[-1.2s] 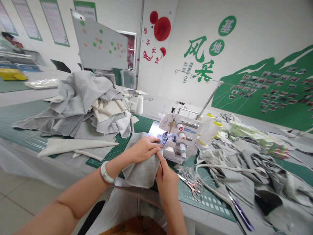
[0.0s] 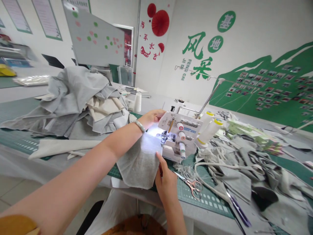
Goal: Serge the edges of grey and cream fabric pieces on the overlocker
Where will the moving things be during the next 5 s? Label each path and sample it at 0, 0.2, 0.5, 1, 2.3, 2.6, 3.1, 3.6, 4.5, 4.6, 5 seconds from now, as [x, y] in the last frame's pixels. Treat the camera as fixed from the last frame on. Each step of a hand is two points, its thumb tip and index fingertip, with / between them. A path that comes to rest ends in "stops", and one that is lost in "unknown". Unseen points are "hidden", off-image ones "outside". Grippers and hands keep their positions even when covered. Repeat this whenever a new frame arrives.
grey fabric piece: [140, 161] [141, 160] [141, 160] [143, 169] [142, 170] [142, 172] [144, 170] [145, 162] [148, 141] [148, 141] [149, 139]
right hand: [160, 168]/[157, 154] [160, 168]/[157, 154] [160, 168]/[157, 154] [160, 169]/[157, 155] [158, 165]/[159, 153] [157, 164]/[158, 153] [158, 164]/[158, 151] [157, 163]/[157, 151] [156, 161]/[156, 150] stops

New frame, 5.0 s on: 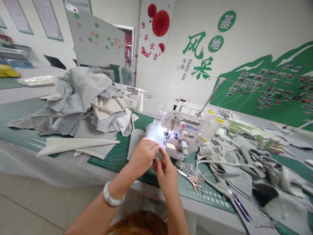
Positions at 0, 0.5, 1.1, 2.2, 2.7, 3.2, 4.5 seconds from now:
grey fabric piece: [152, 136] [153, 135] [153, 133] [153, 130] [152, 130] [148, 135] [142, 158]
left hand: [155, 150]/[161, 149] [158, 149]/[160, 145] [154, 145]/[160, 141] [155, 143]/[159, 140] [156, 143]/[159, 140] [152, 152]/[157, 145] [156, 200]/[155, 202]

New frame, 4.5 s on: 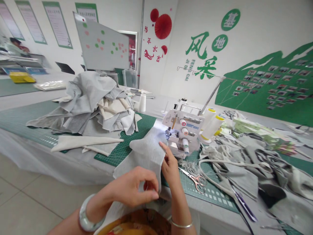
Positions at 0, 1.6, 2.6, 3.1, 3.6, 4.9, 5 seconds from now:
grey fabric piece: [145, 154] [143, 162] [143, 169] stops
left hand: [157, 191]/[155, 193] [170, 109]/[171, 113] [164, 145]/[166, 143] [163, 144]/[166, 140] [162, 141]/[166, 138] unknown
right hand: [162, 156]/[160, 143] [164, 156]/[158, 144] [166, 160]/[158, 151] [163, 154]/[163, 146] stops

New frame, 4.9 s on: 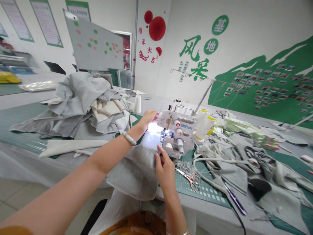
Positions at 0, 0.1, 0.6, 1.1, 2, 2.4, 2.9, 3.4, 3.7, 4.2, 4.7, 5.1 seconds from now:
grey fabric piece: [137, 170] [137, 170] [139, 173] [139, 173] [140, 173] [138, 174] [137, 176] [137, 177] [137, 177] [139, 176] [140, 175] [141, 174]

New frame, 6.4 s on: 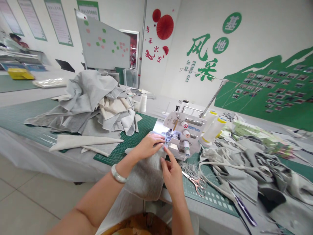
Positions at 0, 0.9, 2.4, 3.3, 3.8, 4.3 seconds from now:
grey fabric piece: [146, 174] [145, 174] [148, 169] [149, 164] [149, 156] [152, 145]

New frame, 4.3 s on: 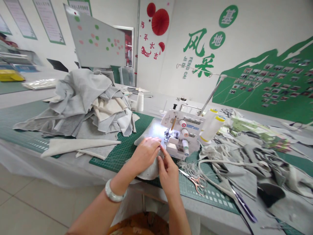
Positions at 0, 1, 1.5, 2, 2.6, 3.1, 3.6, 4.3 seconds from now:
grey fabric piece: [149, 147] [151, 136] [152, 134] [152, 133] [153, 132] [151, 129] [151, 128] [149, 138]
left hand: [158, 148]/[163, 144] [156, 148]/[161, 147] [156, 149]/[161, 146] [154, 148]/[159, 148] [154, 145]/[158, 144] [155, 142]/[158, 142] [157, 142]/[157, 142] [136, 153]/[143, 147]
right hand: [161, 157]/[160, 146] [160, 157]/[160, 146] [160, 157]/[160, 147] [158, 157]/[159, 147] [155, 159]/[157, 145] stops

